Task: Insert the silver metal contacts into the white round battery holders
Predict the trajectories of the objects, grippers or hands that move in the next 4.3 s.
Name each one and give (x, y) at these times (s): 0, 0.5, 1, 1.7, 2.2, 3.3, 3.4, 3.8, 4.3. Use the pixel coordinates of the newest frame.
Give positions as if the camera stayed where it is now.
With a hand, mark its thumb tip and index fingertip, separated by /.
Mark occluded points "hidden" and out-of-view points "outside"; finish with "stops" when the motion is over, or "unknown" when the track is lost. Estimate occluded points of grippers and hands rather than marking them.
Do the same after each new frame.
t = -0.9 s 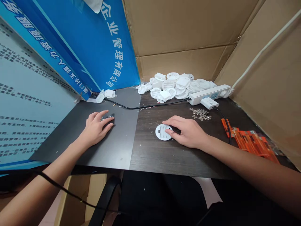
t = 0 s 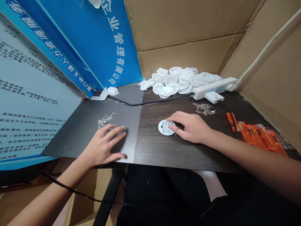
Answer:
left hand: (124, 156)/(125, 134) (121, 151)/(125, 151) (161, 116)/(159, 116) (160, 116)/(161, 114) (164, 118)/(166, 119) (163, 123)/(169, 118) (162, 125)/(168, 115) (163, 133)/(167, 120) (164, 134)/(167, 120)
right hand: (171, 125)/(166, 121) (165, 139)/(165, 118) (166, 137)/(165, 119) stops

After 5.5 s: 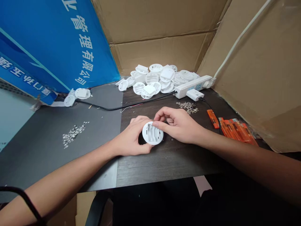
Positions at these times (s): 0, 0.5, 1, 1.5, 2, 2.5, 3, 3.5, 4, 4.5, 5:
white round battery holder: (153, 133) (155, 138) (153, 143) (150, 130) (151, 132) (152, 132) (152, 133) stops
left hand: (151, 145)/(156, 129) (158, 151)/(158, 134) (152, 153)/(157, 141) (153, 143)/(155, 130) (153, 145)/(153, 134) (154, 144)/(157, 131) (152, 143)/(157, 133) (153, 144)/(153, 135) (154, 144)/(153, 136) (155, 145)/(153, 138) (154, 146)/(155, 138)
right hand: (153, 124)/(155, 123) (148, 128)/(156, 126) (152, 132)/(158, 132) (160, 120)/(153, 123) (160, 123)/(148, 122) (162, 124)/(148, 124) (160, 127)/(150, 129) (160, 124)/(150, 126) (159, 124)/(149, 127) (158, 126)/(152, 131) (159, 127)/(152, 133)

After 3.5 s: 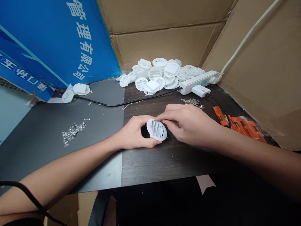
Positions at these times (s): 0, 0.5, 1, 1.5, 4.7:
white round battery holder: (157, 129) (156, 130) (156, 130) (156, 132) (165, 131)
left hand: (160, 142)/(159, 132) (161, 142)/(159, 133) (162, 143)/(160, 136) (162, 144)/(161, 136) (154, 114)/(150, 101)
right hand: (167, 121)/(156, 124) (165, 121)/(154, 124) (165, 123)/(157, 129) (166, 124)/(158, 131) (168, 122)/(169, 121)

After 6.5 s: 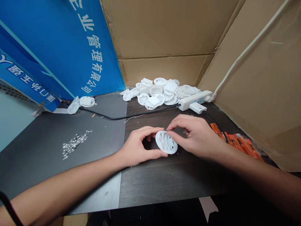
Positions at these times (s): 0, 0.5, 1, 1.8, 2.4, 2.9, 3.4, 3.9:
left hand: (167, 156)/(166, 131) (167, 157)/(166, 131) (166, 158)/(168, 130) (164, 156)/(169, 132) (167, 161)/(169, 134) (166, 154)/(167, 132) (165, 156)/(167, 136) (166, 156)/(167, 137)
right hand: (170, 132)/(167, 132) (171, 133)/(171, 135) (168, 137)/(170, 133) (167, 132)/(168, 134) (162, 133)/(165, 134) (174, 131)/(162, 130) (172, 134)/(159, 133) (172, 135)/(160, 136)

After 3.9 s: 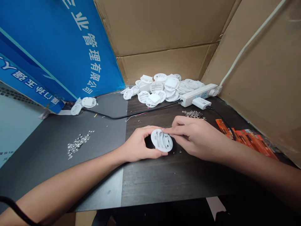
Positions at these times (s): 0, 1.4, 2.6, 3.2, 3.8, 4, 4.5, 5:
white round battery holder: (162, 141) (161, 140) (160, 140) (159, 139) (159, 139) (160, 138) (161, 141) (158, 132)
left hand: (167, 154)/(168, 135) (166, 154)/(168, 137) (165, 153)/(167, 138) (165, 151)/(167, 137) (164, 153)/(166, 142) (164, 153)/(166, 142) (165, 155)/(166, 143) (155, 140)/(165, 117)
right hand: (172, 133)/(161, 134) (176, 134)/(162, 136) (175, 134)/(162, 136) (169, 137)/(164, 135) (170, 132)/(160, 135) (171, 133)/(161, 137) (172, 137)/(167, 140) (165, 128)/(166, 128)

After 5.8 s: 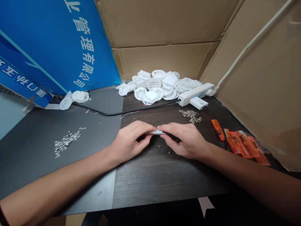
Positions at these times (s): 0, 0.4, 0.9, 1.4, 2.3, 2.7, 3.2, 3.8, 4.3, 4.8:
white round battery holder: (156, 132) (157, 133) (153, 128) (84, 93) (90, 93) stops
white round battery holder: (124, 90) (124, 90) (124, 90) (124, 90) (124, 90) (122, 90) (148, 135) stops
left hand: (149, 135)/(155, 132) (152, 135)/(154, 131) (146, 126)/(147, 124) (87, 94)/(80, 92) (89, 82)/(82, 85) (126, 96)/(129, 84) (160, 151)/(156, 120) (81, 135)/(86, 129) (94, 223)/(105, 186) (116, 150)/(116, 154)
right hand: (165, 136)/(158, 132) (163, 135)/(159, 131) (158, 136)/(157, 124) (160, 138)/(156, 129) (160, 138)/(157, 133) (160, 138)/(156, 132) (158, 141)/(155, 131) (156, 141)/(151, 127) (155, 142)/(151, 126) (144, 148)/(150, 128)

